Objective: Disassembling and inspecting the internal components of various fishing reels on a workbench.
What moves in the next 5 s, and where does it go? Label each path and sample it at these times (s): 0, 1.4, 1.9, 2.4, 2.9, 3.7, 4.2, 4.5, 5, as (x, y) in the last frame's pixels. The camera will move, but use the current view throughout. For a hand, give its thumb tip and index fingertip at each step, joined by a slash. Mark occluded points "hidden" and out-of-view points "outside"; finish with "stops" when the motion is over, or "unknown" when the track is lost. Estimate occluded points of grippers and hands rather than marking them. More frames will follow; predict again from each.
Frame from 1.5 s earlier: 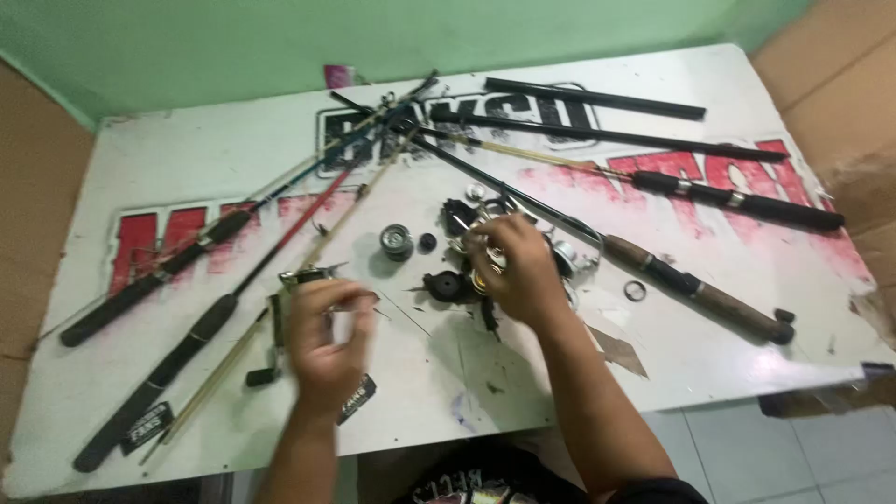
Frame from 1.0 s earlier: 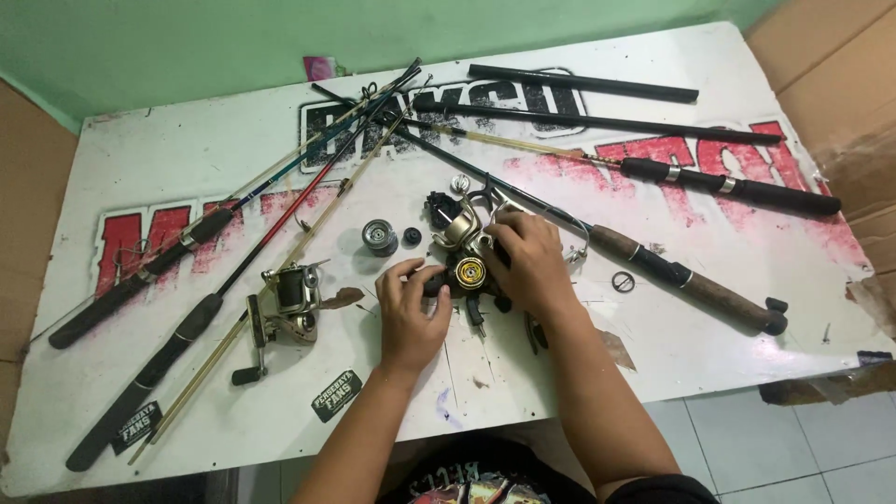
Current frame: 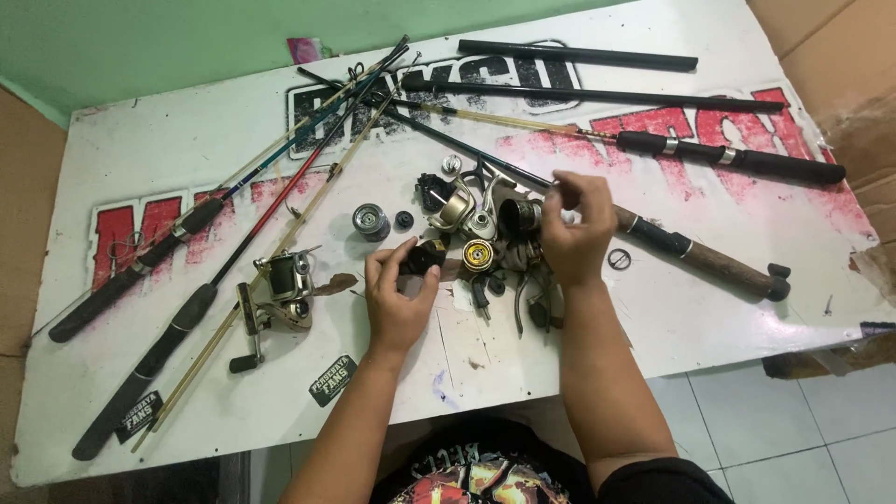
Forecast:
black and gold reel spool: (421, 259) (402, 238) (398, 237) (406, 240) (402, 241) (393, 243) stops
dirty gray cleaning cloth: (519, 258) (431, 197) (422, 252) (430, 250) (427, 251) (420, 233) (424, 231) (423, 232) (416, 234)
left hand: (434, 270)/(413, 241) (410, 244)/(401, 227) (404, 252)/(389, 228) (408, 256)/(396, 246) (407, 255)/(398, 229) (396, 252)/(387, 230) (405, 256)/(394, 234) stops
right hand: (554, 191)/(549, 176) (453, 205)/(455, 196) (423, 248)/(415, 234) (425, 247)/(414, 233) (419, 247)/(407, 225) (411, 253)/(401, 244) (418, 251)/(407, 241) (416, 249)/(407, 240) (410, 255)/(401, 246)

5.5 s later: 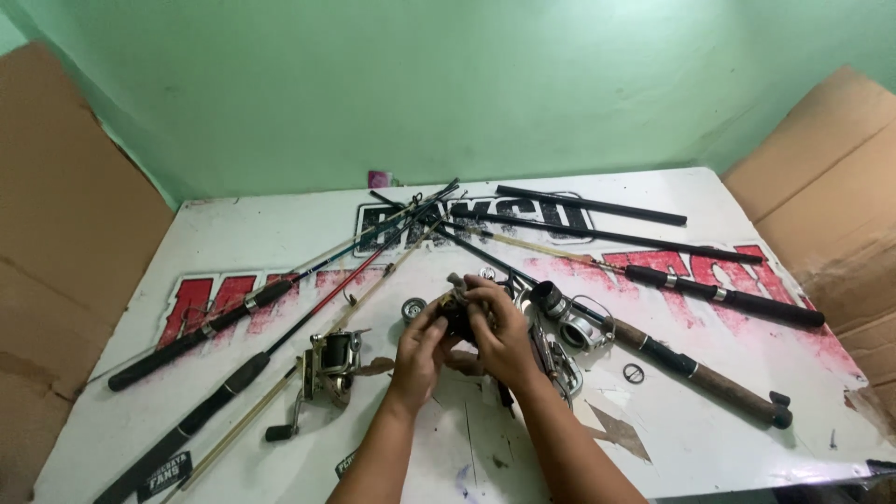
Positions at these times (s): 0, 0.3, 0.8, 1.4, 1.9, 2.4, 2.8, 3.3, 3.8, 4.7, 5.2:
black and gold reel spool: (454, 314) (451, 330) (432, 325) (447, 322) (441, 320) (438, 323) (438, 319) (445, 323) (441, 323) (448, 328) (454, 330)
dirty gray cleaning cloth: (472, 295) (468, 311) (455, 323) (468, 326) (458, 317) (453, 321) (457, 325) (464, 333) (461, 334) (470, 335) (471, 331)
left hand: (444, 322)/(447, 295) (445, 338)/(448, 308) (449, 338)/(430, 309) (462, 341)/(441, 308) (457, 336)/(437, 309) (454, 335)/(436, 313) (446, 333)/(429, 310) (454, 335)/(442, 313) (456, 337)/(438, 318) (456, 345)/(443, 316) (463, 348)/(447, 319)
right hand: (474, 303)/(463, 293) (473, 325)/(467, 312) (453, 338)/(454, 323) (464, 325)/(459, 313) (461, 331)/(456, 318) (460, 328)/(452, 317) (459, 333)/(451, 322) (469, 326)/(458, 315) (460, 333)/(450, 321) (466, 342)/(461, 329) (471, 339)/(468, 327)

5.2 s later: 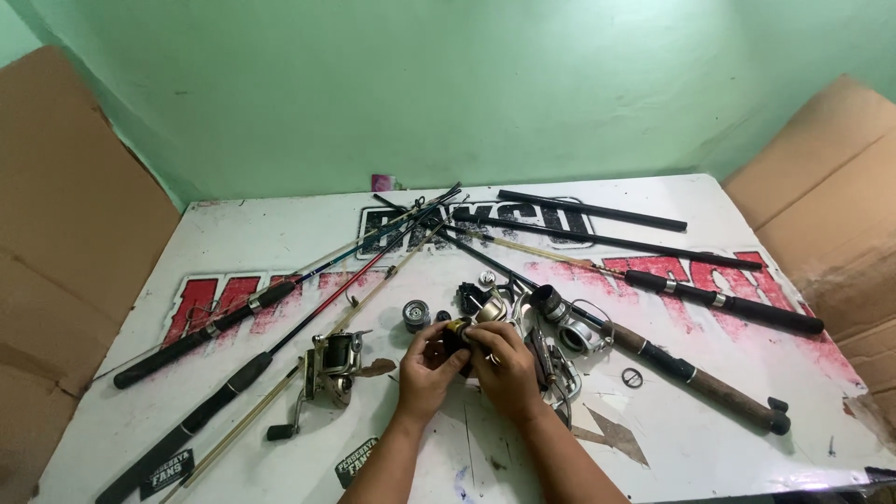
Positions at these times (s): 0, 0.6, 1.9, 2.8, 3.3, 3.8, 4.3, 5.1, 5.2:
left hand: (463, 353)/(448, 324) (466, 354)/(452, 323) (461, 347)/(442, 321) (458, 350)/(449, 320) (441, 340)/(447, 317) (450, 340)/(463, 325) (462, 348)/(457, 339) stops

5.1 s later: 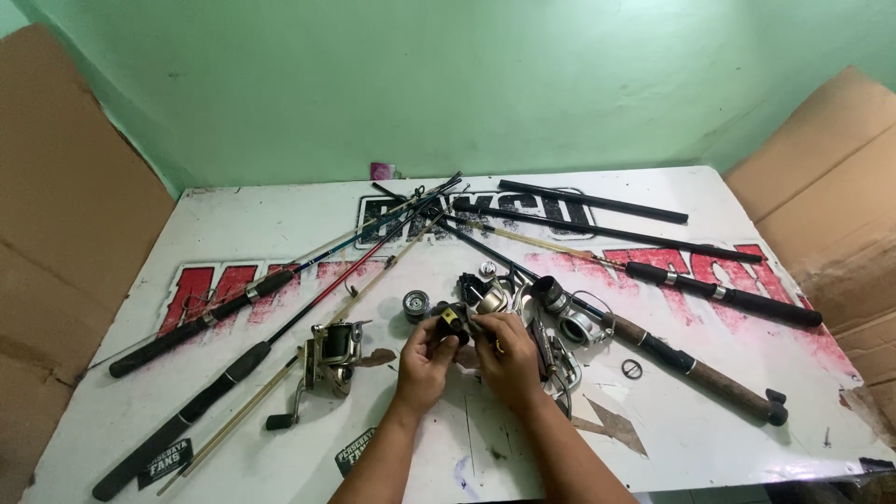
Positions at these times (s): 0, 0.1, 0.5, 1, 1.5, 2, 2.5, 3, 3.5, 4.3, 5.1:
left hand: (455, 339)/(451, 320) (459, 341)/(456, 320) (456, 340)/(451, 317) (452, 339)/(451, 314) (459, 340)/(453, 310) (464, 342)/(457, 334) (464, 347)/(455, 344) (462, 346)/(455, 336) stops

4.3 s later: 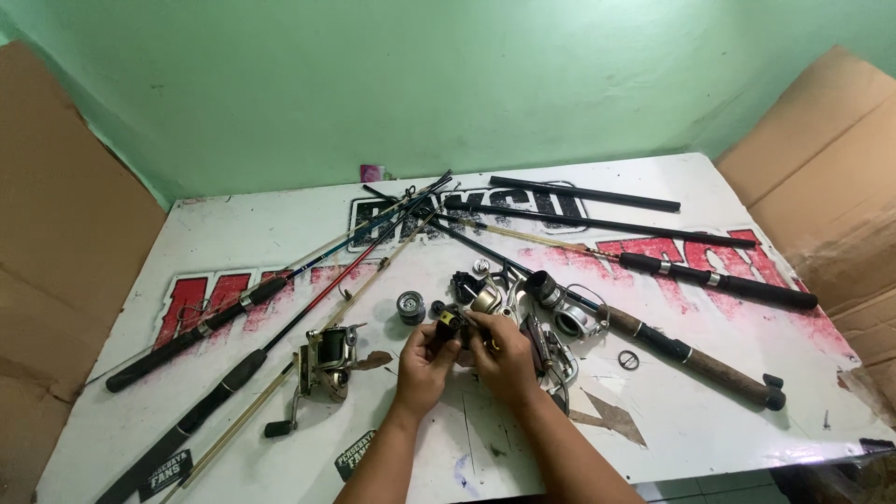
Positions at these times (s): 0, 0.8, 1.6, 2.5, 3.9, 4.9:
left hand: (456, 338)/(448, 336) (456, 340)/(444, 338) (458, 340)/(432, 310) (459, 340)/(440, 313) (457, 345)/(442, 314) (461, 348)/(446, 318)

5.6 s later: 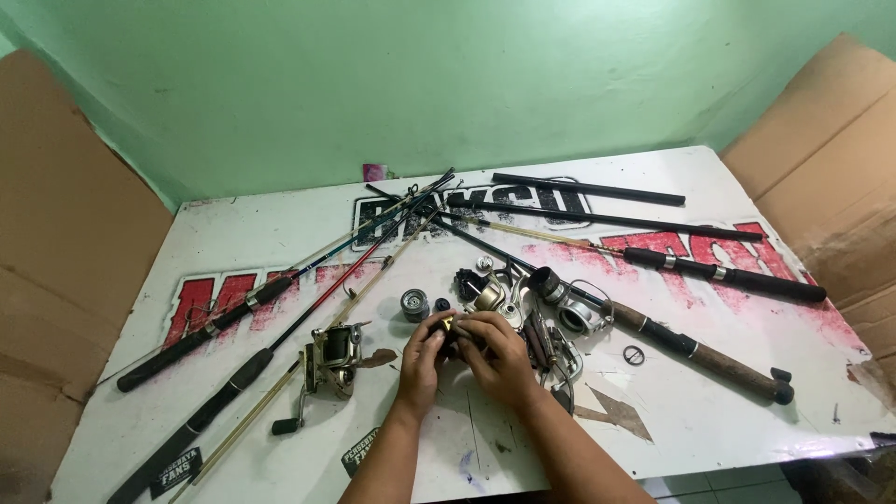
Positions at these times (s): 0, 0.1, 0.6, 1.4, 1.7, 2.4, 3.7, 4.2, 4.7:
left hand: (439, 332)/(454, 309) (435, 331)/(450, 310) (420, 318)/(442, 307) (443, 330)/(451, 313) (449, 334)/(452, 313) stops
right hand: (461, 337)/(457, 324) (457, 340)/(455, 326) (477, 320)/(477, 309) (461, 337)/(451, 326) (465, 332)/(454, 322) (468, 331)/(456, 320) (465, 335)/(457, 322) stops

